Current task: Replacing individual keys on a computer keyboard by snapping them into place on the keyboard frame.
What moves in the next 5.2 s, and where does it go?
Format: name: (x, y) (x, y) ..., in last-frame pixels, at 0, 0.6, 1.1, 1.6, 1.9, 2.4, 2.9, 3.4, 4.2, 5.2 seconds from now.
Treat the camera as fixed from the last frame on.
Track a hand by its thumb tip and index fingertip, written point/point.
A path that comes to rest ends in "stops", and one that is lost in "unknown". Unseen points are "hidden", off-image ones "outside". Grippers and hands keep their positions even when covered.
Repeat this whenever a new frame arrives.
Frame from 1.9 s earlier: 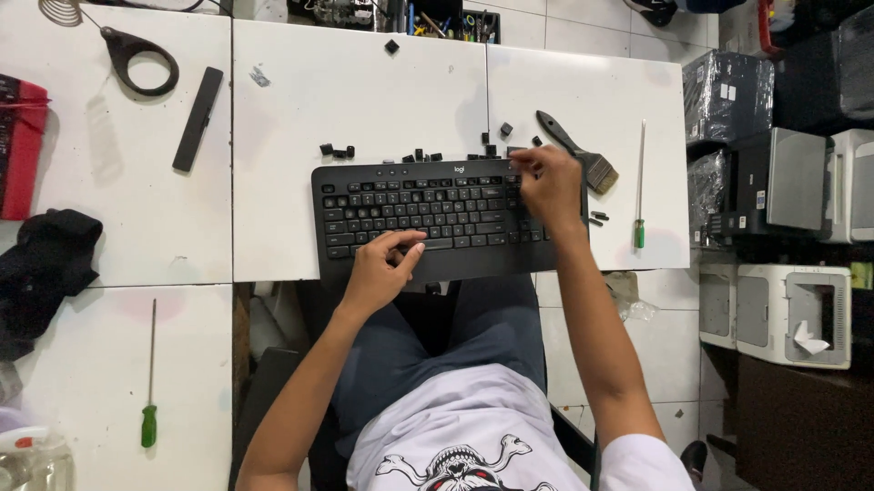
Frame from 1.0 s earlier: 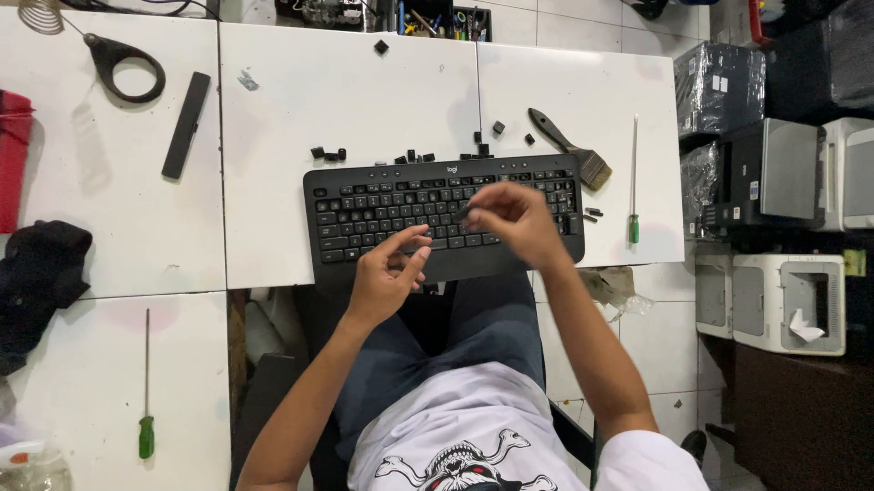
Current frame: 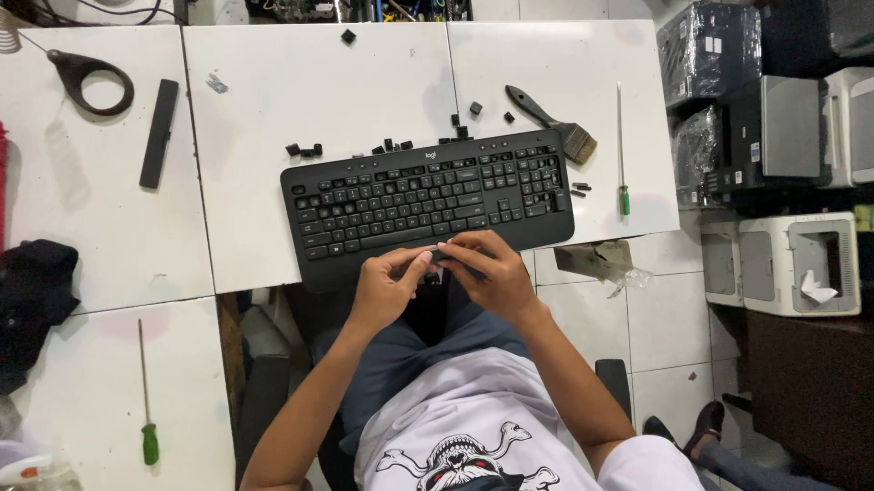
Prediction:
long black keycap: (437, 255) (551, 190) (564, 177) (570, 176) (563, 172) (556, 169) (556, 170) (557, 168) (557, 172) (476, 256)
left hand: (431, 256)/(436, 244) (438, 265)/(441, 252) (432, 262)/(438, 253) (430, 261)/(436, 252) (429, 260)/(436, 251) (428, 259)/(434, 250) (427, 259)/(433, 249) (428, 257)/(435, 248) (428, 256)/(434, 246) (462, 284)/(470, 259)
right hand: (444, 260)/(441, 247) (542, 196)/(556, 179) (558, 185)/(571, 164) (573, 185)/(580, 160) (562, 178)/(566, 162) (559, 174)/(554, 162) (558, 174)/(555, 162) (557, 177)/(554, 161) (556, 181)/(554, 161) (484, 259)/(475, 241)

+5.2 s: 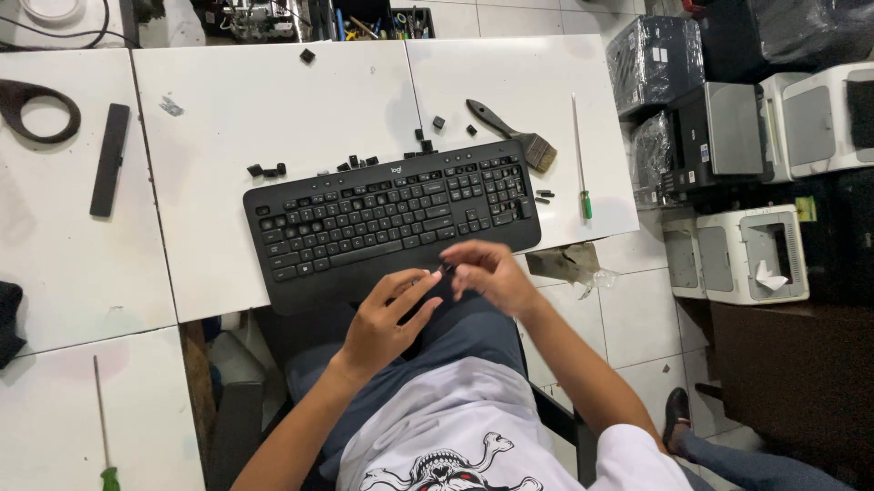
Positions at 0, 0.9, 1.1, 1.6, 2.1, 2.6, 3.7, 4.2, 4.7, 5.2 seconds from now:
long black keycap: (447, 269) (430, 290) (480, 230) (522, 187) (520, 184) (526, 184) (524, 184) (517, 184) (528, 180) (519, 186)
left hand: (434, 298)/(440, 273) (428, 302)/(426, 274) (428, 300)/(428, 268) (424, 294)/(431, 276) (422, 291)/(427, 275) (418, 288)/(423, 273) (413, 285)/(420, 269) (405, 282)/(413, 268) (396, 273)/(400, 255) (321, 240)/(302, 215)
right hand: (455, 271)/(446, 253) (437, 303)/(424, 280) (478, 247)/(474, 220) (523, 204)/(514, 175) (520, 204)/(515, 179) (529, 198)/(516, 179) (525, 193)/(517, 178) (532, 187)/(521, 190) (525, 181)/(522, 169) (451, 166)/(444, 157)

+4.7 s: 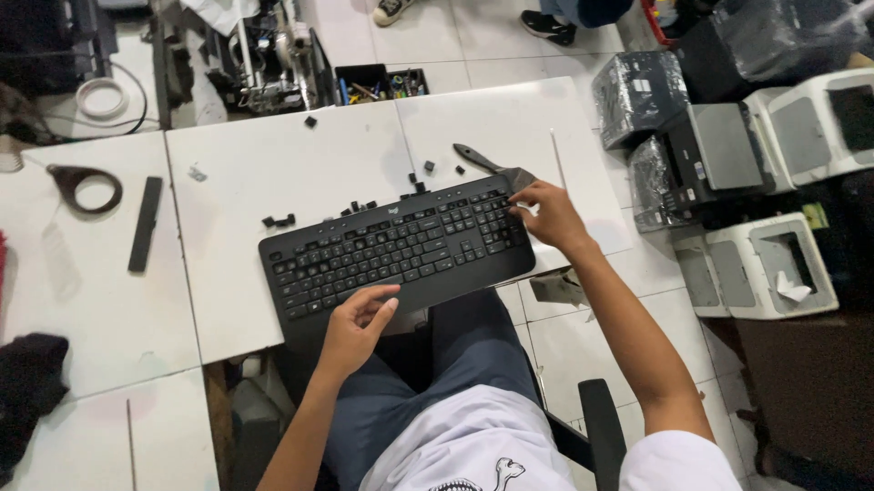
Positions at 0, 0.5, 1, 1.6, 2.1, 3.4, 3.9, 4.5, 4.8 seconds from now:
small black keycap: (269, 221) (269, 221) (271, 225) (270, 264) (279, 266) (294, 268) hidden hidden hidden
small black keycap: (281, 222) (281, 222) (281, 222) (281, 222) (281, 222) (281, 222) (281, 222) (278, 221) (291, 240)
left hand: (395, 303)/(399, 287) (327, 279)/(309, 258) (290, 282)/(258, 264) (269, 267)/(267, 262) (270, 273)/(270, 262) (276, 288)/(290, 273) (277, 288)/(293, 272) (278, 291)/(290, 263) (276, 281)/(271, 255)
right hand: (513, 210)/(510, 200) (441, 203)/(434, 195) (272, 228)/(265, 222) (272, 271)/(265, 259) (296, 269)/(288, 258) (296, 263)/(301, 270) (284, 221)/(278, 217) (286, 226)/(276, 218) (296, 240)/(287, 225)

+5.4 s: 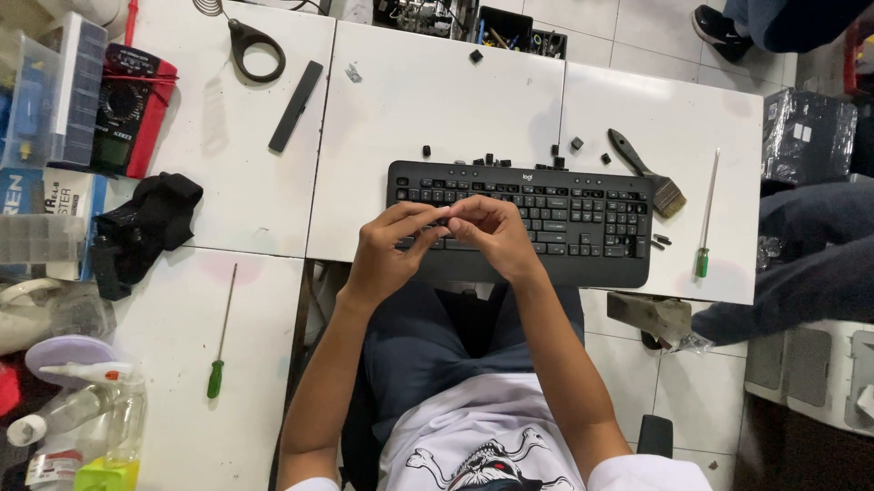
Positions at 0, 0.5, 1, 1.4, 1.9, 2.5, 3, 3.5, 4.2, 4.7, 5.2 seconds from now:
small black keycap: (445, 218) (432, 233) (436, 186) (436, 186) (438, 184) (437, 184) hidden hidden hidden hidden hidden
small black keycap: (426, 150) (426, 150) (426, 150) (426, 150) (426, 150) (426, 150) (426, 148) (443, 164) (434, 197) (406, 187) (403, 178)
left hand: (446, 229)/(451, 209) (434, 238)/(431, 223) (423, 211)/(427, 191) (432, 213)/(434, 183) (431, 214)/(434, 182) (432, 213)/(434, 181) (438, 216)/(436, 184) (435, 211)/(423, 173) (438, 211)/(434, 190) (402, 193)/(404, 182) (392, 181)/(402, 178)
right hand: (444, 224)/(444, 214) (438, 243)/(431, 225) (444, 187)/(437, 180) (443, 189)/(436, 180) (440, 190)/(434, 181) (449, 179)/(436, 181) (427, 145)/(423, 134) (451, 164)/(441, 149) (440, 198)/(434, 183) (408, 196)/(407, 180) (412, 182)/(407, 175)

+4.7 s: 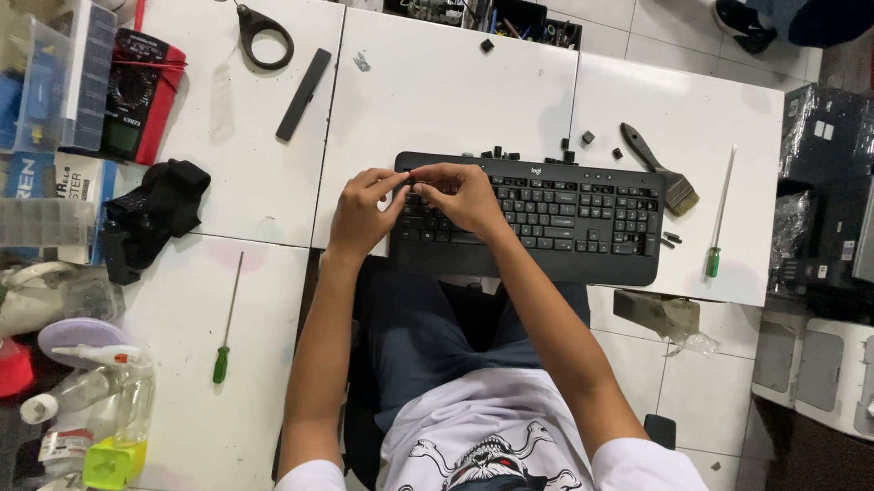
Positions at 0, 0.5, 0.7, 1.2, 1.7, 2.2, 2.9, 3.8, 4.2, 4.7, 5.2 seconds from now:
square black keycap: (486, 45) (486, 45) (486, 45) (486, 45) (486, 45) (486, 45) (471, 95) (514, 264) (489, 285) (493, 277) (489, 264)
left hand: (407, 186)/(410, 175) (398, 174)/(408, 171) (395, 175)/(405, 175) (390, 173)/(399, 177) (397, 181)/(399, 182) (416, 192)/(409, 173) (444, 166)/(443, 137) (521, 265)/(511, 258) (485, 284)/(484, 278) (488, 280)/(487, 272) (478, 270)/(480, 255)
right hand: (413, 189)/(412, 173) (418, 175)/(413, 168) (415, 176)/(409, 169) (415, 177)/(409, 173) (413, 176)/(410, 176) (443, 105)/(438, 97) (468, 103)/(470, 91) (527, 266)/(513, 255) (491, 292)/(486, 279) (493, 287)/(491, 268) (490, 274)/(492, 256)

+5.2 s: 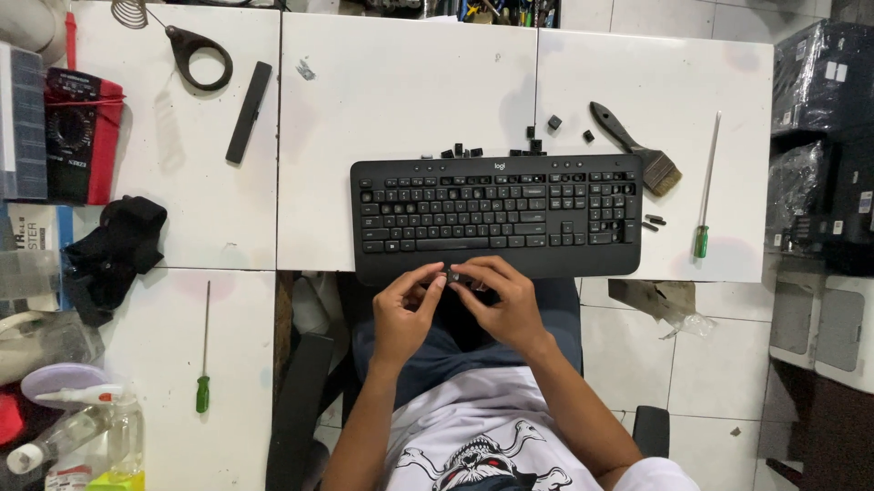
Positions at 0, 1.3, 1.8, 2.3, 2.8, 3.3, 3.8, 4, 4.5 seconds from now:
square black keycap: (449, 276) (481, 131) stops
square dark keycap: (554, 123) (554, 121) (552, 125) (472, 232) (439, 276) (447, 297) (467, 294) (482, 292) (608, 227)
left hand: (442, 281)/(443, 265) (414, 272)/(411, 257) (407, 269)/(366, 234) (426, 268)/(415, 243) (442, 280)/(434, 266) (439, 293)/(440, 281) (456, 295)/(454, 286) (473, 297)/(468, 285) (466, 284)/(469, 274)
right hand: (454, 284)/(452, 266) (550, 134)/(551, 110) (550, 133)/(548, 116) (476, 243)/(469, 225) (441, 290)/(440, 268) (445, 306)/(454, 277) (465, 301)/(469, 283) (482, 297)/(480, 283) (602, 233)/(605, 217)

